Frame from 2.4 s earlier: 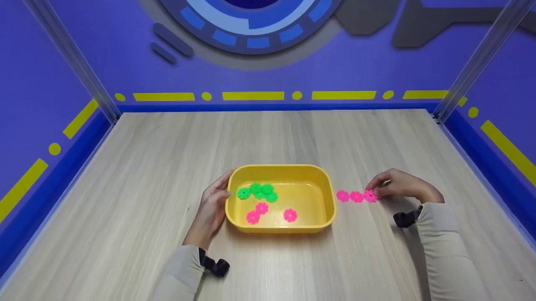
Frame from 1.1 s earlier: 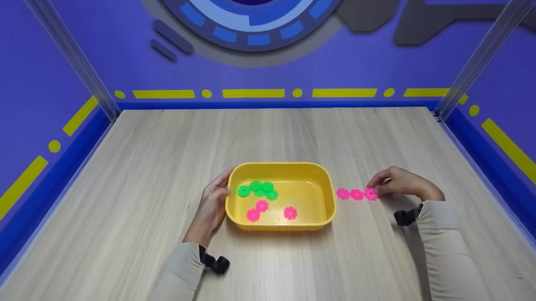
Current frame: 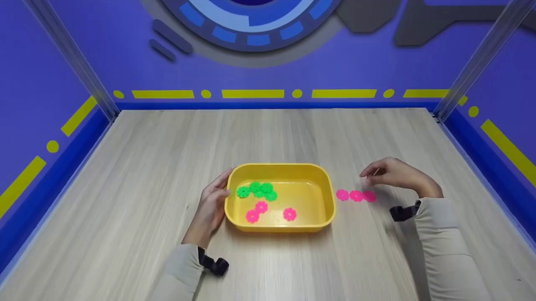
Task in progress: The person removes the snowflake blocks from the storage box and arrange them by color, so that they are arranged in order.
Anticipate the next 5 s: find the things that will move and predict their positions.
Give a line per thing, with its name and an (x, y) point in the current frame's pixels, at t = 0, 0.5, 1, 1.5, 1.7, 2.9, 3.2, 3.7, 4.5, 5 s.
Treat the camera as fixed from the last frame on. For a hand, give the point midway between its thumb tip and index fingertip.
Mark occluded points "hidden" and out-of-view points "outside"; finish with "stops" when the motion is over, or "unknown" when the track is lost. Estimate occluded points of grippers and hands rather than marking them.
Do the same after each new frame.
right hand: (367, 183) (350, 174) (335, 172) (316, 176) (306, 178) (269, 196) (263, 203) (261, 210) stops

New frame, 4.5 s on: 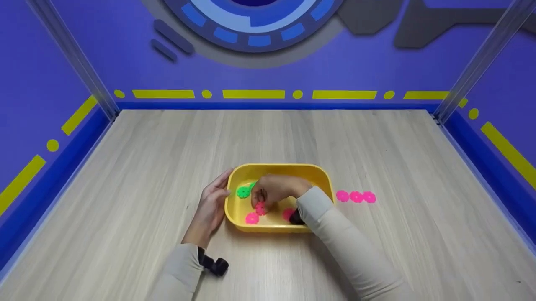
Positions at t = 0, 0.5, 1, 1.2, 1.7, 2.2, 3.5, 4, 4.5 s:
pink snowflake block: (260, 208) (262, 210) (265, 207) (266, 205) (274, 196) (284, 189) (328, 180) (346, 183) (364, 188)
right hand: (262, 213) (264, 210) (267, 205) (269, 203) (278, 195) (287, 188) (332, 180) (349, 182) (367, 187)

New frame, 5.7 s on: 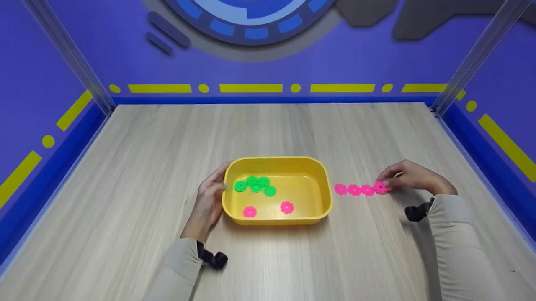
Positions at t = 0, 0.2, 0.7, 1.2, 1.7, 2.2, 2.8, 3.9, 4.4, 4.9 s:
right hand: (383, 186) (384, 186) (383, 186) (383, 186) (384, 187) (385, 188) (384, 186) (354, 176) (333, 179) (313, 184)

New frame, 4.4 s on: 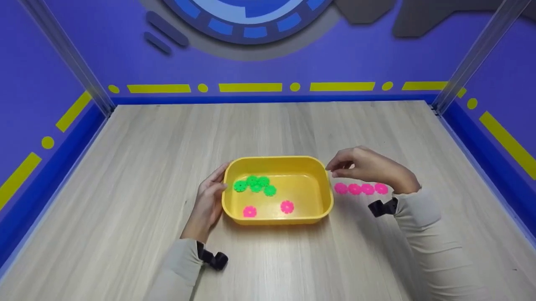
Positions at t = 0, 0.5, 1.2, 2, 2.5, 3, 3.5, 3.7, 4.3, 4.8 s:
right hand: (333, 178) (313, 183) (290, 185) (285, 191) (285, 200) (286, 207) stops

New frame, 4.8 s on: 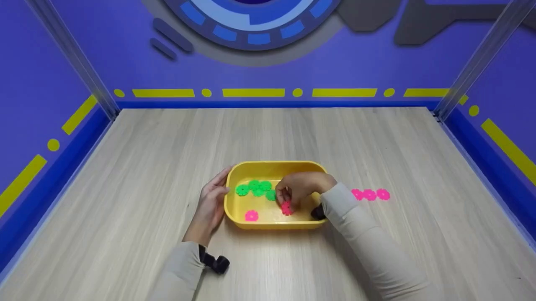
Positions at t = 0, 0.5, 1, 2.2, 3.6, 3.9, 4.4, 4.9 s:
pink snowflake block: (286, 208) (287, 207) (288, 204) (293, 188) (326, 175) (336, 176) (355, 176) (369, 181)
right hand: (291, 211) (290, 210) (293, 203) (298, 187) (330, 175) (341, 176) (359, 175) (372, 180)

